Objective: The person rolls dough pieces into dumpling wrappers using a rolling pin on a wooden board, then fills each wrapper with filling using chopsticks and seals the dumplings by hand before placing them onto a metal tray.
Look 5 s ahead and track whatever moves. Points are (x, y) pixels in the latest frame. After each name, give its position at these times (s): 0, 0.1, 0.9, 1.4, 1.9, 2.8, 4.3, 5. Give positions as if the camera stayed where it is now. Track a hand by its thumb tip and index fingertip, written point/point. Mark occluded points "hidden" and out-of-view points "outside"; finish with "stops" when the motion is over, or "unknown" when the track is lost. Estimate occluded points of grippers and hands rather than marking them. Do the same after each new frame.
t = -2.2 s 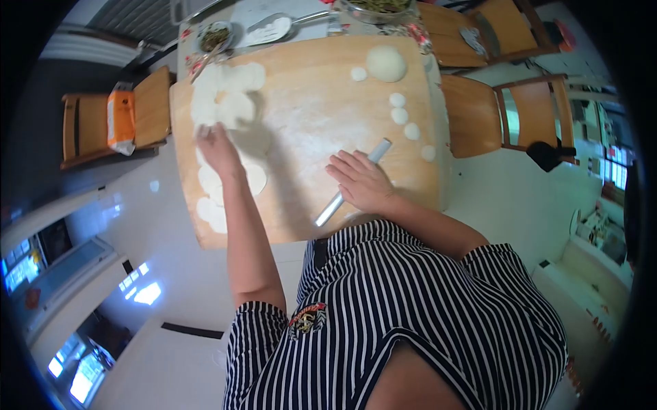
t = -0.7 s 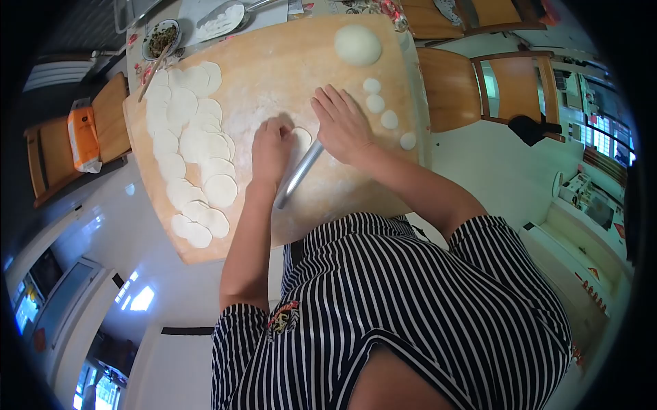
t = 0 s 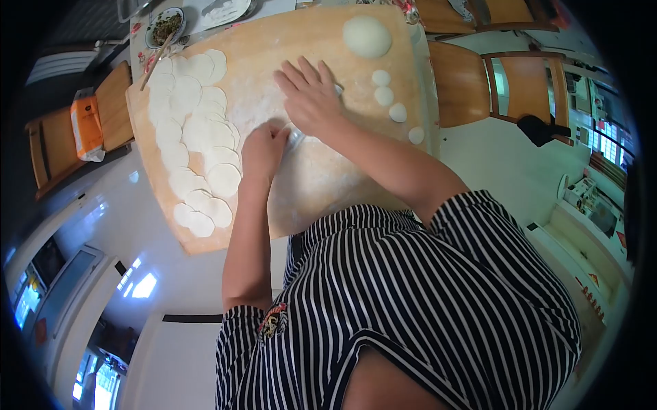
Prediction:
silver metal rolling pin: (310, 121) (308, 118) (315, 150) (316, 153) (312, 154) (310, 155) (313, 164) (314, 161)
small round dough piece: (291, 133) (290, 131) (291, 144) (288, 147) (284, 148) (274, 158) hidden (140, 153)
left hand: (285, 132)/(277, 133) (284, 124)/(275, 125) (273, 144)/(271, 146) (273, 152)/(270, 155) (269, 156)/(263, 159) (259, 158)/(253, 162) (188, 143)/(173, 131) (235, 127)/(224, 107)
right hand: (291, 95)/(286, 74) (282, 90)/(276, 68) (316, 124)/(303, 101) (314, 133)/(301, 109) (311, 136)/(295, 113) (298, 141)/(279, 118) (309, 164)/(295, 147) (310, 163)/(296, 146)

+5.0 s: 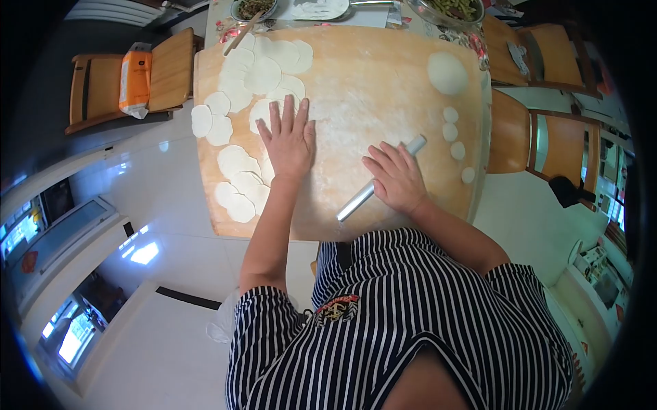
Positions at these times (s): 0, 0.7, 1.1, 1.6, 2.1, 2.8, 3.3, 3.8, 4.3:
silver metal rolling pin: (382, 178) (382, 178) (382, 176) (384, 176) (385, 176) (392, 176) (373, 138) (374, 143) (380, 146)
small round dough piece: (201, 121) (201, 121) (188, 103) (204, 72) stops
small round dough piece: (451, 115) (451, 115) (451, 115) (451, 115) (451, 115) (398, 119) (358, 125) (353, 136) (353, 140)
left hand: (313, 123)/(306, 101) (199, 124)/(184, 136) (181, 100)/(165, 104) (246, 105)/(222, 95) (367, 120)/(356, 89) (431, 113)/(442, 107) (361, 123)/(350, 118) (348, 129)/(342, 124) (345, 132)/(336, 129)
right hand: (377, 179)/(369, 159) (377, 180)/(370, 159) (378, 179)/(369, 159) (380, 178)/(372, 159) (379, 180)/(373, 159) (384, 178)/(383, 166) (373, 114)/(374, 95) (380, 117)/(374, 93) (383, 122)/(372, 98)

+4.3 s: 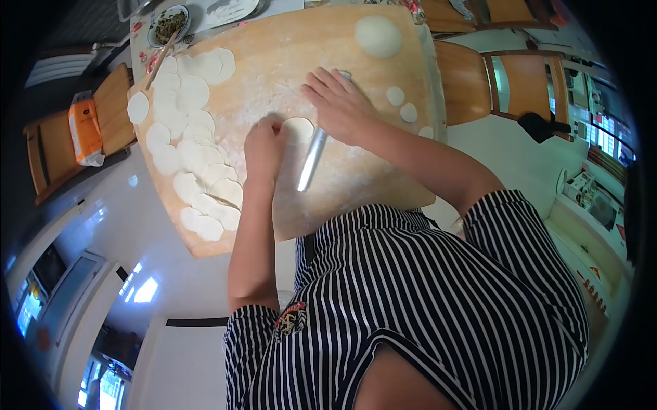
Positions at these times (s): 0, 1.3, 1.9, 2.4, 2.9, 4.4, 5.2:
silver metal rolling pin: (321, 131) (296, 122) (303, 132) (311, 135) (317, 141) hidden (333, 144)
small round dough piece: (297, 131) (276, 134) (278, 145) (278, 150) (278, 161) (204, 128) (204, 128)
small round dough piece: (395, 95) (395, 95) (395, 95) (395, 95) (395, 95) (395, 95) (301, 61)
left hand: (283, 127)/(275, 126) (274, 133)/(267, 136) (268, 147)/(259, 152) (267, 157)/(259, 163) (262, 166)/(255, 170) (384, 102)/(390, 92) (298, 64)/(292, 55)
right hand: (318, 106)/(301, 85) (262, 100)/(244, 80) (280, 118)/(264, 98) (291, 129)/(269, 111) (297, 139)/(276, 121) (314, 165)/(310, 152) (321, 138)/(322, 133)

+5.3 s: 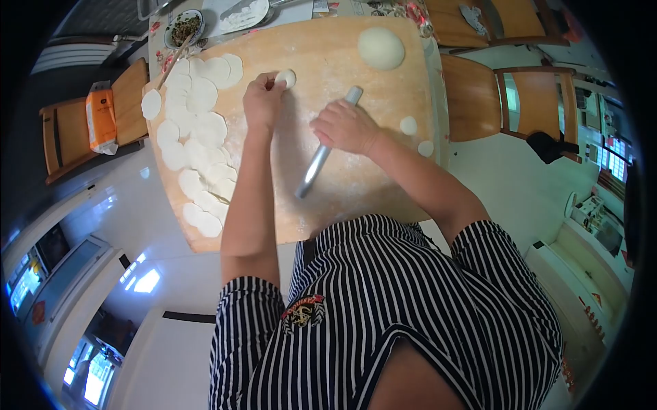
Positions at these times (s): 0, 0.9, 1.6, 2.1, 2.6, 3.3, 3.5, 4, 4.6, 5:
silver metal rolling pin: (328, 142) (305, 95) (297, 101) (296, 105) (294, 112) (316, 136) (296, 124) (297, 128) (304, 141) (303, 143)
small round dough piece: (285, 79) (284, 110) (268, 112) (263, 120) (256, 130) (273, 150) (258, 149) (259, 156) (265, 174) (268, 177)
left hand: (277, 81)/(273, 75) (274, 110)/(272, 106) (265, 117)/(258, 119) (261, 118)/(253, 121) (259, 130)/(251, 134) (260, 159)/(259, 163) (259, 147)/(251, 152) (260, 155)/(253, 161) (259, 169)/(250, 175) (263, 172)/(257, 178)
right hand: (320, 132)/(322, 129) (294, 74)/(286, 54) (268, 82)/(264, 61) (262, 91)/(262, 68) (253, 105)/(254, 82) (294, 146)/(290, 122) (250, 125)/(246, 98) (251, 136)/(244, 111) (262, 161)/(252, 137) (267, 175)/(256, 148)

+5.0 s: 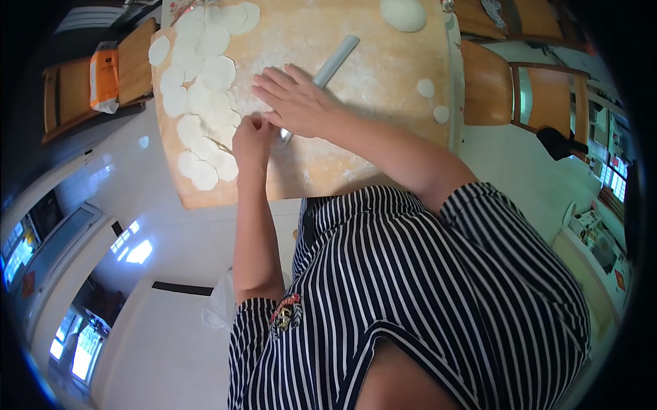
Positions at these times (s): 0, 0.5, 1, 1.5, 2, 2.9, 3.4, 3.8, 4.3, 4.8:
silver metal rolling pin: (317, 88) (329, 96) (351, 118) (390, 141) (384, 122) (373, 96) (368, 102) (373, 113) (373, 116) (375, 120)
small round dough piece: (274, 127) (284, 140) (220, 70) (216, 39) stops
small round dough piece: (426, 88) (426, 88) (426, 88) (393, 86) (357, 85) (349, 94) (347, 96) (346, 100) (340, 105) (338, 109)
left hand: (270, 119)/(262, 126) (273, 134)/(265, 136) (225, 59)/(215, 53) (425, 92)/(434, 89) (357, 78)/(348, 72) (345, 90)/(338, 87) (341, 90)/(335, 90) (333, 91)/(326, 90) (326, 97)/(318, 98) (323, 103)/(317, 105)
right hand: (274, 118)/(266, 89) (294, 127)/(283, 103) (338, 131)/(337, 126) (374, 153)/(367, 147) (379, 110)/(379, 105) (376, 80)/(376, 57) (375, 80)/(372, 56) (380, 88)/(380, 65) (381, 98)/(379, 72) (378, 102)/(379, 78)

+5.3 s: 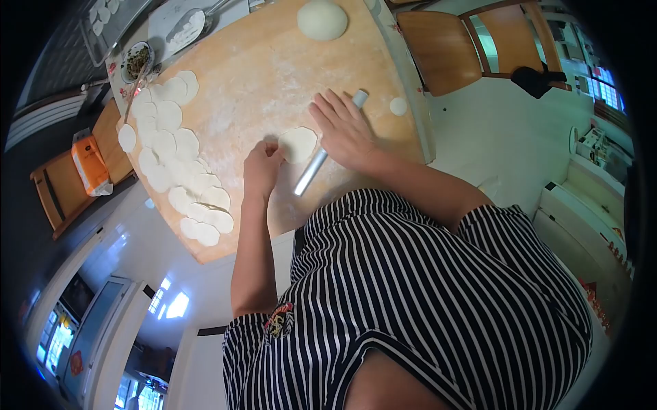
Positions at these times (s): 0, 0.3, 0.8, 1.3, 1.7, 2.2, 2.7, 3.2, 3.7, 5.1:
silver metal rolling pin: (331, 142) (313, 133) (323, 143) (321, 146) (308, 139) (313, 146) (344, 159) (351, 161) (332, 137) (330, 135)
small round dough piece: (297, 145) (287, 145) (287, 150) (278, 160) (274, 160) (277, 159) (201, 98) stops
small round dough piece: (398, 106) (398, 106) (398, 106) (398, 106) (398, 106) (398, 106) (398, 106) (328, 90) hidden hidden
left hand: (279, 146)/(276, 150) (280, 141)/(272, 143) (271, 154)/(262, 156) (264, 155)/(256, 156) (260, 155)/(257, 157) (265, 158)/(261, 150) (345, 90)/(354, 79) (330, 86)/(327, 81) (324, 118)/(322, 112) (309, 137)/(300, 138)
right hand: (324, 124)/(311, 103) (292, 114)/(276, 90) (311, 133)/(295, 114) (302, 139)/(287, 121) (272, 132)/(258, 110) (281, 145)/(270, 124) (337, 178)/(331, 173) (359, 152)/(355, 143) (326, 103)/(323, 90) (312, 103)/(308, 80)

